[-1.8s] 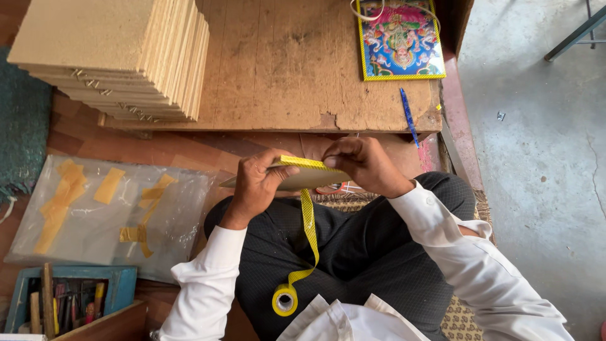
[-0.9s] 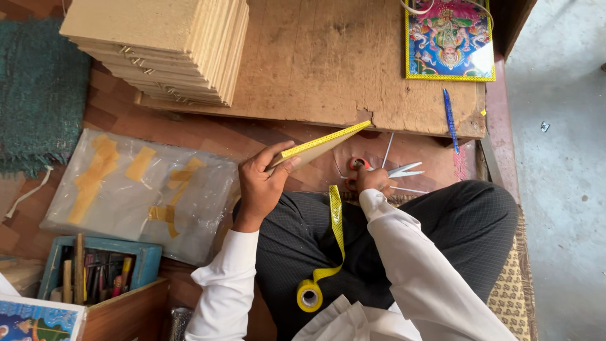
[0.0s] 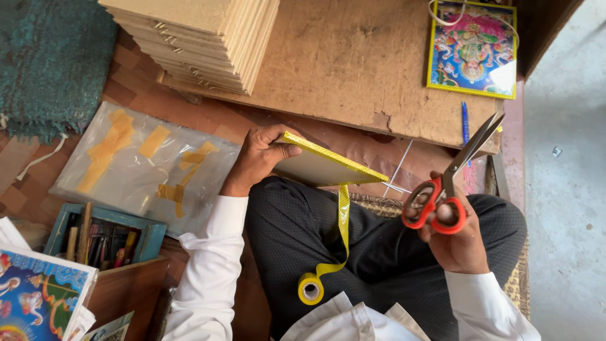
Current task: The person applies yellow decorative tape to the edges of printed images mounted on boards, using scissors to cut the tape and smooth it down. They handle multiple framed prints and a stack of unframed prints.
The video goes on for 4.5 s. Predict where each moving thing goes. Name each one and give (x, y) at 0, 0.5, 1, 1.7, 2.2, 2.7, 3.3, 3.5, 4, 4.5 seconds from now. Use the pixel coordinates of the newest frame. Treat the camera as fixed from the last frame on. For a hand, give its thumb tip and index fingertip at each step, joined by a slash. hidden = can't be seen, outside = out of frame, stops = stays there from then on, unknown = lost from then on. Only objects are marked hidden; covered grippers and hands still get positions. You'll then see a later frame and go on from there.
deity picture board with yellow edging: (327, 167) (320, 173) (318, 173) (327, 182) (322, 179) (323, 184) (320, 184) (321, 184) (326, 186) (330, 182)
orange-handled scissors: (447, 182) (376, 191) (371, 191) (359, 189) (358, 190) (356, 188) (350, 185) (349, 185) (349, 186) (406, 177)
left hand: (301, 151)/(301, 142) (297, 156)/(297, 149) (298, 154)/(296, 149) (306, 163)/(305, 154) (307, 165)/(304, 154) (306, 167)/(305, 158) (311, 171)/(309, 160) (310, 172)/(308, 162) (320, 177)/(321, 167) (308, 168)/(308, 159)
right hand: (438, 212)/(426, 180) (387, 221)/(379, 172) (381, 221)/(370, 178) (370, 216)/(359, 170) (370, 211)/(360, 172) (363, 219)/(353, 169) (370, 209)/(351, 167) (369, 209)/(352, 167) (353, 216)/(347, 166) (404, 183)/(399, 167)

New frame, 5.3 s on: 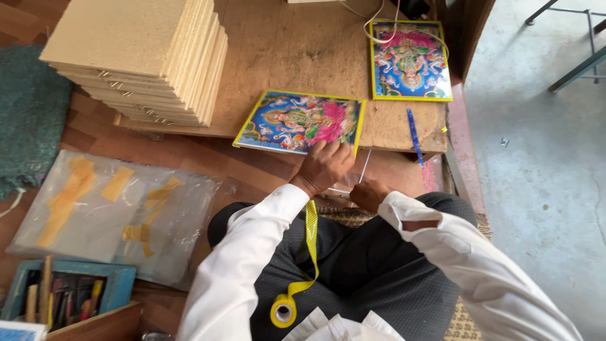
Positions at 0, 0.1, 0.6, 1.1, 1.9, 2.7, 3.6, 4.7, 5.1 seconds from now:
deity picture board with yellow edging: (301, 124) (301, 120) (302, 110) (303, 113) (307, 116) stops
orange-handled scissors: (362, 206) (363, 208) (350, 198) stops
roll of yellow patterned tape: (283, 312) (283, 312) (283, 312) (283, 312) (286, 315) (283, 317) (284, 314) (293, 297) (295, 298)
left hand: (347, 158)/(348, 156) (344, 154)/(346, 154) (262, 129)/(256, 128) (252, 142)/(253, 141) (306, 201)/(299, 200) (312, 193)/(312, 193) (316, 180)/(315, 179) (325, 173)/(329, 160) (325, 171)/(326, 162)
right hand: (357, 198)/(359, 199) (360, 196)/(360, 196) (348, 140)/(346, 149) (355, 140)/(352, 146) (319, 192)/(312, 199) (324, 183)/(317, 191) (327, 175)/(326, 178) (342, 172)/(337, 164) (341, 175)/(334, 173)

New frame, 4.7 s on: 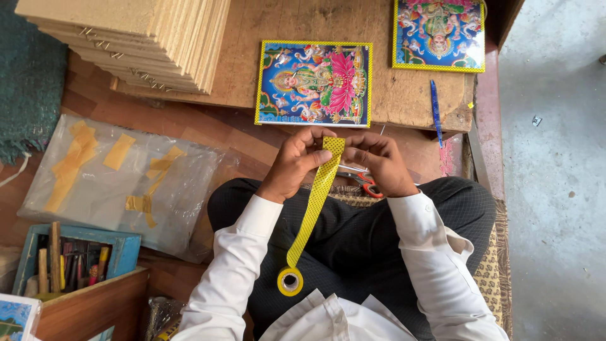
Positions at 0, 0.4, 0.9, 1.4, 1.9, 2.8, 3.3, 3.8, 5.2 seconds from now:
roll of yellow patterned tape: (290, 281) (290, 281) (291, 282) (293, 276) (293, 279) (262, 221) (253, 142) (258, 157) (254, 145)
left hand: (329, 154)/(334, 139) (329, 152)/(331, 141) (335, 146)/(335, 143) (335, 142)/(337, 137) (347, 167)/(339, 139) (268, 234)/(257, 224) (262, 135)/(252, 142) (266, 151)/(257, 146) (265, 125)/(264, 124)
right hand: (349, 153)/(343, 143) (347, 156)/(340, 153) (343, 160)/(340, 158) (349, 150)/(344, 130) (355, 153)/(356, 147) (385, 131)/(386, 137) (380, 126)/(377, 132) (383, 133)/(383, 140) (381, 117)/(380, 123)

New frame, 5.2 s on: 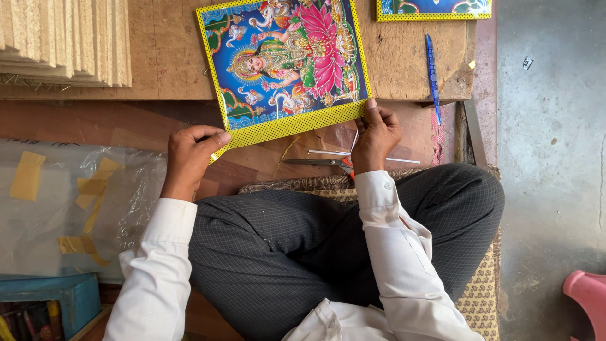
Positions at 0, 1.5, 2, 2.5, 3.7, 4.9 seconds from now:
deity picture board with yellow edging: (284, 59) (283, 57) (280, 58) (278, 59) (264, 72) (257, 97)
right hand: (375, 101)/(373, 109) (370, 95)/(370, 109) (369, 95)/(369, 109) (367, 95)/(368, 109) (361, 101)/(368, 95) (353, 159)/(353, 143)

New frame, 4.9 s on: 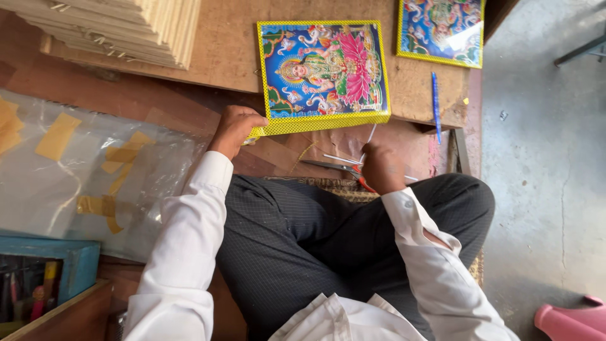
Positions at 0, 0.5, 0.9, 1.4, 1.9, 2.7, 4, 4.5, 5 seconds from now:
deity picture board with yellow edging: (323, 72) (323, 72) (323, 72) (323, 72) (323, 72) (350, 73) (364, 174) (364, 156) (358, 154)
orange-handled scissors: (350, 170) (339, 182) (311, 195) (302, 176) (302, 181) hidden (332, 158) stops
roll of yellow patterned tape: (253, 134) (274, 139) (273, 140) (273, 140) (269, 141) (239, 78) stops
left hand: (266, 121)/(265, 123) (286, 126)/(279, 130) (281, 124)/(277, 128) (280, 123)/(278, 127) (278, 124)/(279, 126) (277, 91)/(271, 84) (312, 144)/(284, 118) (338, 133)/(338, 118) (334, 129)/(328, 126)
right hand: (370, 161)/(371, 147) (343, 185)/(339, 179) (314, 198)/(300, 201) (297, 179)/(289, 179) (298, 192)/(293, 184) (342, 159)/(343, 160) (354, 145)/(345, 131) (350, 136)/(325, 120) (349, 141)/(351, 128)

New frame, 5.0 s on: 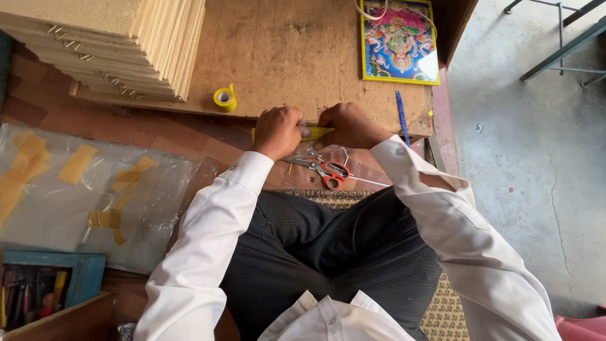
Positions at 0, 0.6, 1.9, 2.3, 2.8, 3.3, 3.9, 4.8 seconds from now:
deity picture board with yellow edging: (317, 138) (325, 140) (335, 141) (328, 141) (327, 134) (327, 136) (324, 128) (329, 127)
left hand: (307, 130)/(301, 128) (308, 117)/(301, 119) (320, 125)/(308, 122) (321, 121)/(307, 114) (273, 102)/(264, 109) (274, 111)/(274, 117) (279, 101)/(276, 110) (280, 101)/(279, 96)
right hand: (322, 140)/(323, 129) (326, 124)/(332, 121) (386, 122)/(383, 129) (327, 157)/(331, 127) (319, 154)/(325, 122) (318, 151)/(324, 122) (317, 145)/(323, 115) (298, 115)/(295, 111)

